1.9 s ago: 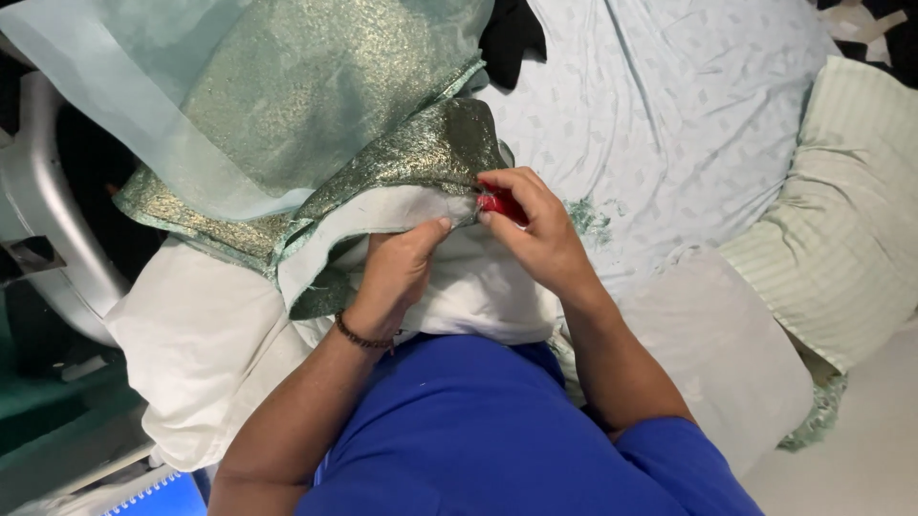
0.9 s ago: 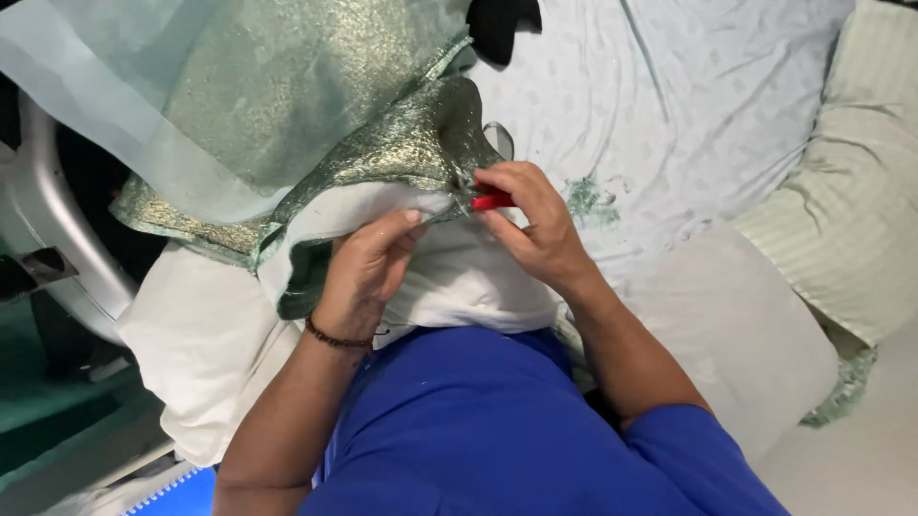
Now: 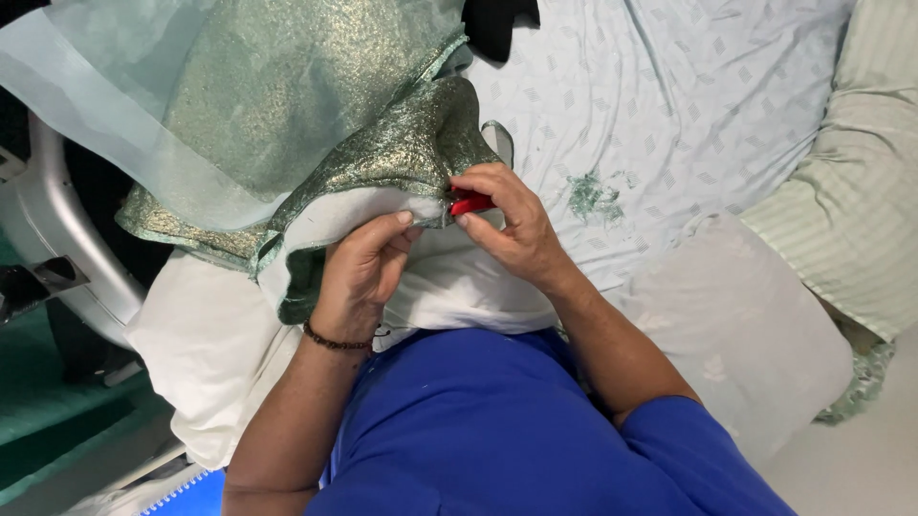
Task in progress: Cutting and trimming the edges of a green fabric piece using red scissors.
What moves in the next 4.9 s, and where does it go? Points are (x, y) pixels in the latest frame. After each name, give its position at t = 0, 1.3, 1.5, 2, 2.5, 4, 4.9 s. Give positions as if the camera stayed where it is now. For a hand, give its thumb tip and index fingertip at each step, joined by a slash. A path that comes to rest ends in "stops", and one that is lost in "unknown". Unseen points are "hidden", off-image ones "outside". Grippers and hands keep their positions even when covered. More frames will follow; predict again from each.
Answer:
small red scissors (thread snips): (473, 202) (469, 197) (473, 200) (506, 210) (622, 174) (493, 198) (549, 195)
left hand: (411, 213)/(412, 216) (417, 210)/(416, 219) (415, 208)/(413, 216) (422, 207)/(419, 213) (412, 206)/(409, 214) (405, 210)/(402, 214) (392, 211)/(387, 227)
right hand: (458, 214)/(453, 178) (458, 206)/(453, 178) (461, 210)/(458, 174) (459, 212)/(470, 179) (585, 168)/(589, 172) (470, 215)/(467, 174) (515, 209)/(511, 173)

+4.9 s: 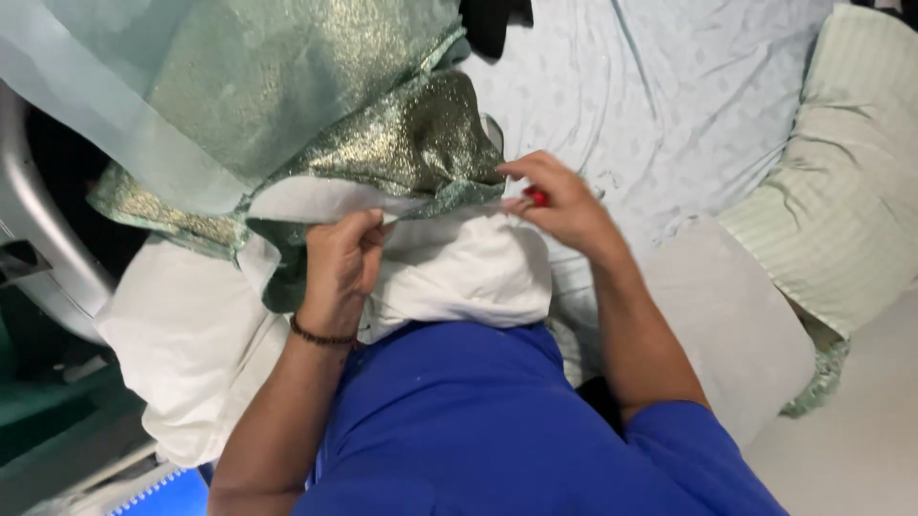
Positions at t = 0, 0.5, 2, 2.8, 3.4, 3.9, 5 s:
small red scissors (thread snips): (536, 196) (505, 215) (495, 180) (486, 191) (470, 245) (470, 239) (506, 203)
left hand: (379, 207)/(374, 223) (365, 182)/(396, 189) (419, 207)/(416, 195) (388, 207)/(391, 207) (414, 220)/(405, 211) (440, 227)/(422, 188) (431, 200)/(424, 188)
right hand: (503, 208)/(500, 174) (478, 193)/(478, 189) (457, 192)/(465, 191) (451, 188)/(458, 187) (435, 223)/(435, 219) (440, 211)/(428, 213) (462, 208)/(458, 151)

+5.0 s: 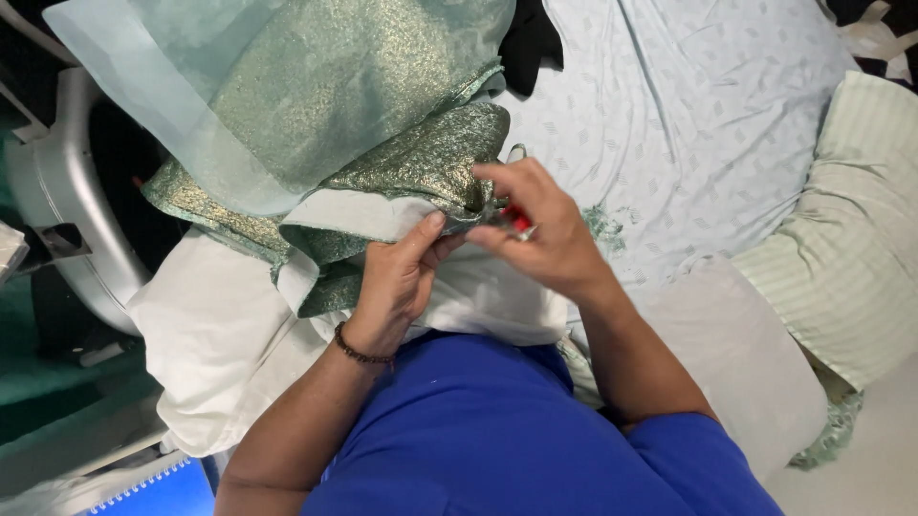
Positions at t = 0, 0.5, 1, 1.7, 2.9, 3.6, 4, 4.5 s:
green and gold shimmery fabric garment: (344, 120) (343, 123) (342, 123) (339, 128) (334, 130) (365, 139) (356, 140) (312, 134)
small red scissors (thread snips): (518, 221) (562, 226) (492, 227) (483, 230) (526, 242) (653, 206) (652, 202) (548, 209)
left hand: (444, 215)/(438, 203) (423, 202)/(426, 203) (409, 205)/(417, 212) (411, 214)/(418, 214) (418, 211)/(420, 214) (405, 206)/(409, 210) (385, 207)/(396, 218) (393, 236)/(392, 227)
right hand: (476, 222)/(476, 170) (514, 215)/(516, 201) (478, 237)/(478, 198) (471, 237)/(467, 204) (480, 252)/(498, 215) (625, 210)/(632, 197) (632, 208)/(635, 199) (507, 194)/(503, 189)

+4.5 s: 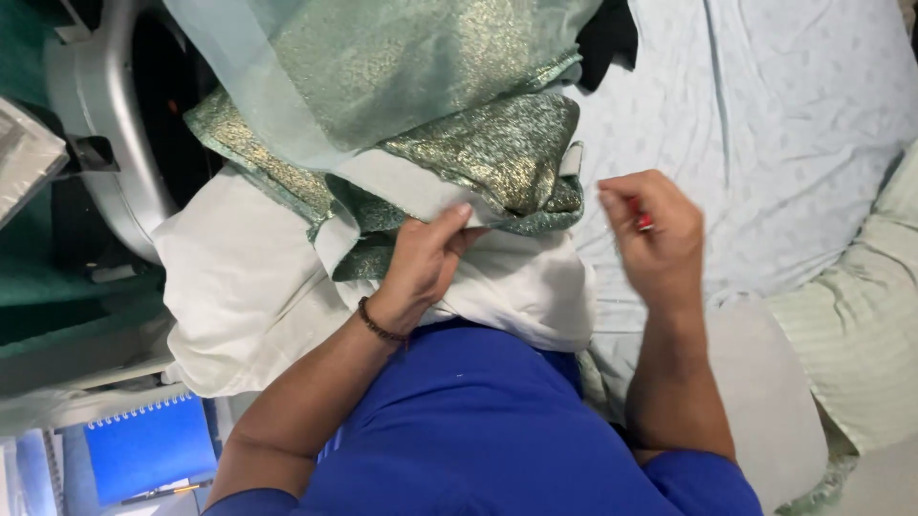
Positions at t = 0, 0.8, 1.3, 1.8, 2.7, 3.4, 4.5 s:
green and gold shimmery fabric garment: (416, 89) (420, 102) (425, 118) (431, 114) (433, 120) (430, 122) (425, 120)
small red scissors (thread snips): (641, 218) (555, 208) (558, 233) (499, 233) (526, 236) (536, 234) (659, 245)
left hand: (466, 209)/(467, 200) (430, 202)/(442, 218) (418, 210)/(422, 231) (459, 228)/(454, 205) (457, 220)/(453, 198) (459, 222)/(455, 195) (467, 218)/(475, 207)
right hand: (603, 193)/(600, 188) (527, 210)/(519, 199) (514, 217)/(511, 192) (458, 228)/(475, 182) (489, 221)/(497, 168) (494, 209)/(486, 186) (625, 215)/(632, 212)

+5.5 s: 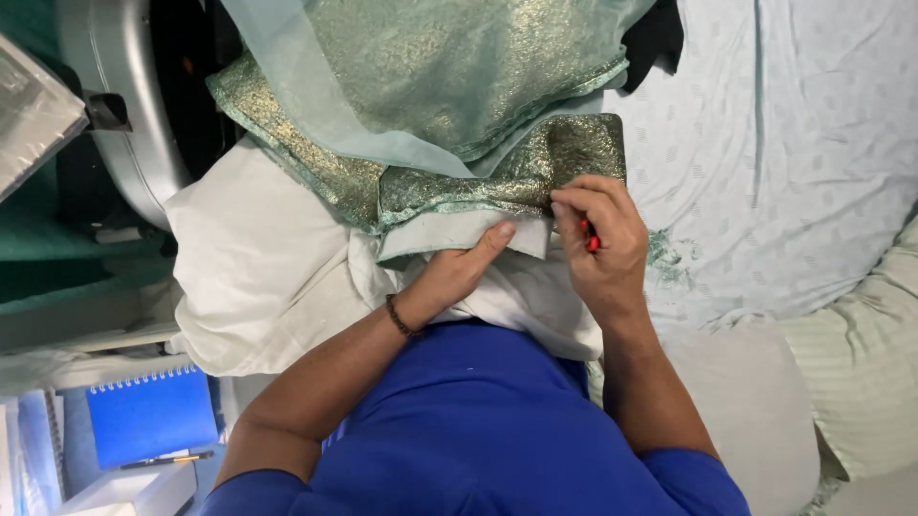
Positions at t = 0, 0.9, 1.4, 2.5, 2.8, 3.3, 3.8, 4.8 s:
small red scissors (thread snips): (591, 236) (556, 229) (534, 199) (556, 209) (567, 211) (523, 222) (541, 223) (529, 220)
left hand: (512, 225)/(525, 207) (426, 201)/(429, 197) (445, 230)/(443, 214) (462, 246)/(468, 233) (446, 228)/(437, 207) (444, 207)/(440, 183) (462, 214)/(453, 186) (475, 240)/(469, 212)
right hand: (558, 201)/(553, 188) (513, 199)/(512, 191) (493, 194)/(486, 194) (516, 200)/(507, 198) (526, 199)/(515, 189) (487, 209)/(476, 208) (510, 213)/(504, 215) (530, 231)/(519, 189)

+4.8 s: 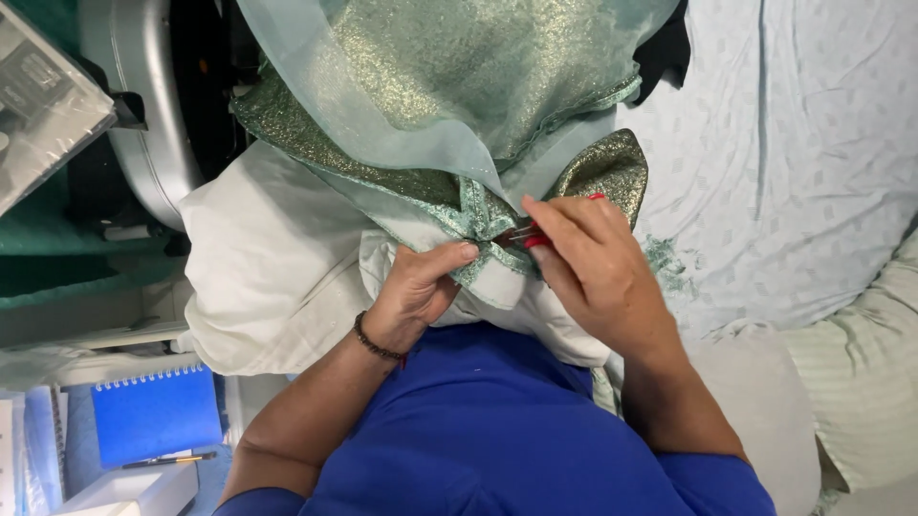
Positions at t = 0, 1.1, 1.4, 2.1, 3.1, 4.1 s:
green and gold shimmery fabric garment: (452, 120) (448, 114) (459, 116) (473, 62) (490, 62) (455, 90)
small red scissors (thread snips): (536, 234) (538, 239) (540, 234) (555, 217) (572, 223) (541, 210)
left hand: (479, 253)/(473, 225) (488, 248)/(477, 219) (496, 242)/(483, 203) (503, 242)/(504, 213) (517, 237)/(514, 197) (502, 211)/(491, 185)
right hand: (537, 245)/(527, 204) (522, 235)/(519, 189) (521, 224)/(508, 190) (539, 222)/(529, 190) (554, 220)/(545, 190) (543, 211)/(537, 188)

